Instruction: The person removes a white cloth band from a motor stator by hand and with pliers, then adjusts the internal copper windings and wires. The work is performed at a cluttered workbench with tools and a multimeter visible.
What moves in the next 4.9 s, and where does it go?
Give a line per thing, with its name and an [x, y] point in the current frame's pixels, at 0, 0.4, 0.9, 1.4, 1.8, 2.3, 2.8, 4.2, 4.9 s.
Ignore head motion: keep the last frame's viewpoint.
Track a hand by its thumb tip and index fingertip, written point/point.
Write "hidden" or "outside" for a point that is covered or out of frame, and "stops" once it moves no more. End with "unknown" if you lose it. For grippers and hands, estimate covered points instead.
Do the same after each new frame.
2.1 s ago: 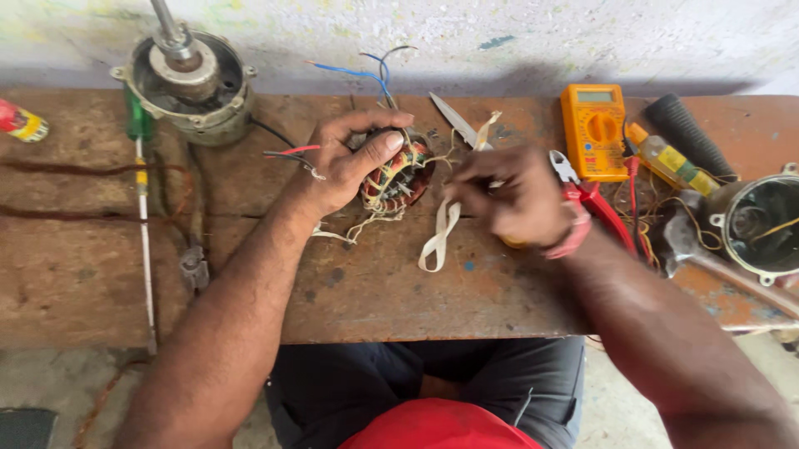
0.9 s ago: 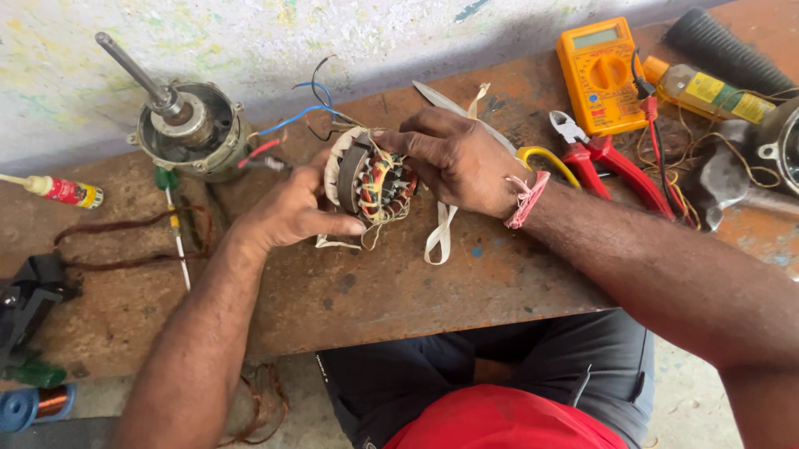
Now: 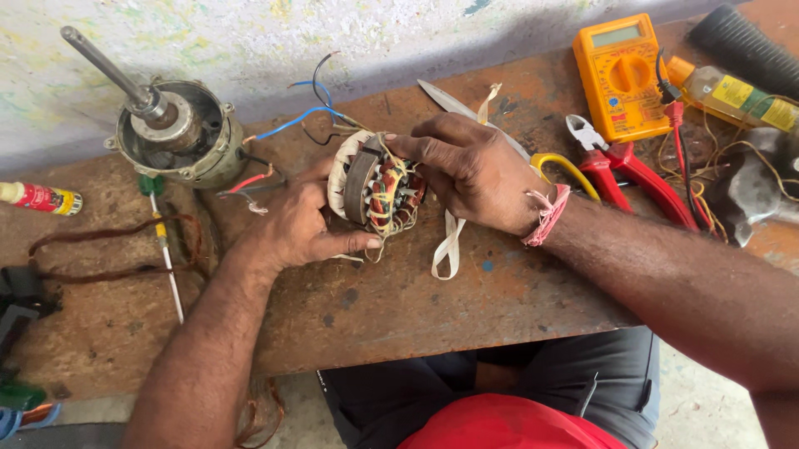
motor stator with copper windings and lead wires: [376, 185] [375, 185] [373, 183] [375, 185] [366, 180] [379, 178] [384, 174] [383, 171] [400, 159]
left hand: [376, 251]/[376, 189] [374, 247]/[371, 172] [371, 247]/[367, 180] [375, 248]/[368, 174] [324, 144]/[342, 116] [356, 135]/[364, 137] [354, 118]/[352, 148] [356, 116]/[360, 137] [364, 120]/[367, 133]
right hand: [429, 171]/[389, 139] [426, 174]/[389, 141] [427, 172]/[392, 138] [426, 175]/[391, 141] [415, 196]/[397, 147] [436, 178]/[444, 171] [405, 332]/[456, 317] [394, 208]/[414, 201] [429, 203]/[443, 196]

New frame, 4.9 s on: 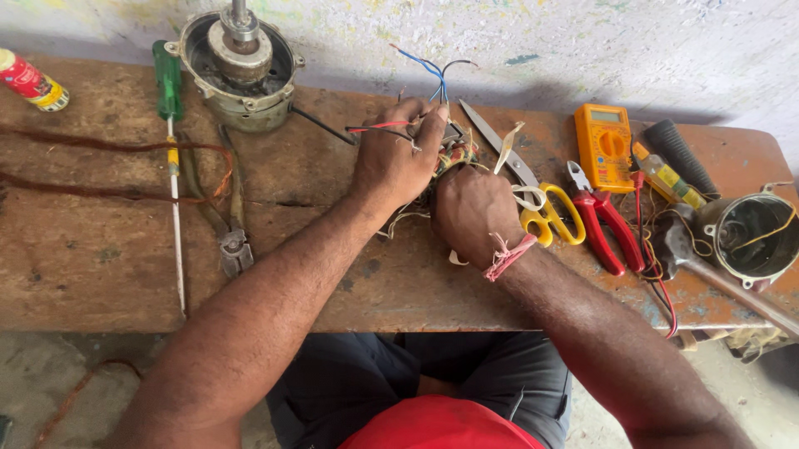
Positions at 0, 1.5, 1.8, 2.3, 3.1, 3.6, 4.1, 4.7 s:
left hand: [444, 111]/[429, 124] [439, 111]/[429, 126] [441, 119]/[430, 118] [442, 129]/[438, 109] [466, 162]/[409, 173] [461, 173]/[459, 127] [479, 131]/[428, 107] [480, 122]/[429, 101]
right hand: [446, 201]/[458, 198] [437, 188]/[456, 189] [435, 191]/[451, 186] [504, 202]/[508, 202] [513, 189]/[514, 172] [507, 201]/[500, 197] [498, 203]/[490, 197] [472, 189]/[471, 185]

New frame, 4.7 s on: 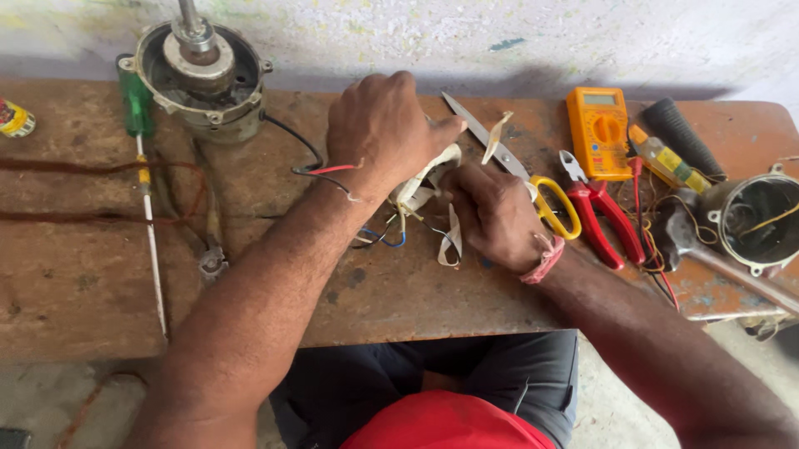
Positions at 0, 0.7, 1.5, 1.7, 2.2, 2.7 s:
right hand: [454, 195]/[452, 191] [432, 211]/[428, 193] [458, 190]/[448, 180] [454, 189]/[443, 186] [449, 187]/[441, 180] [429, 214]/[424, 192]

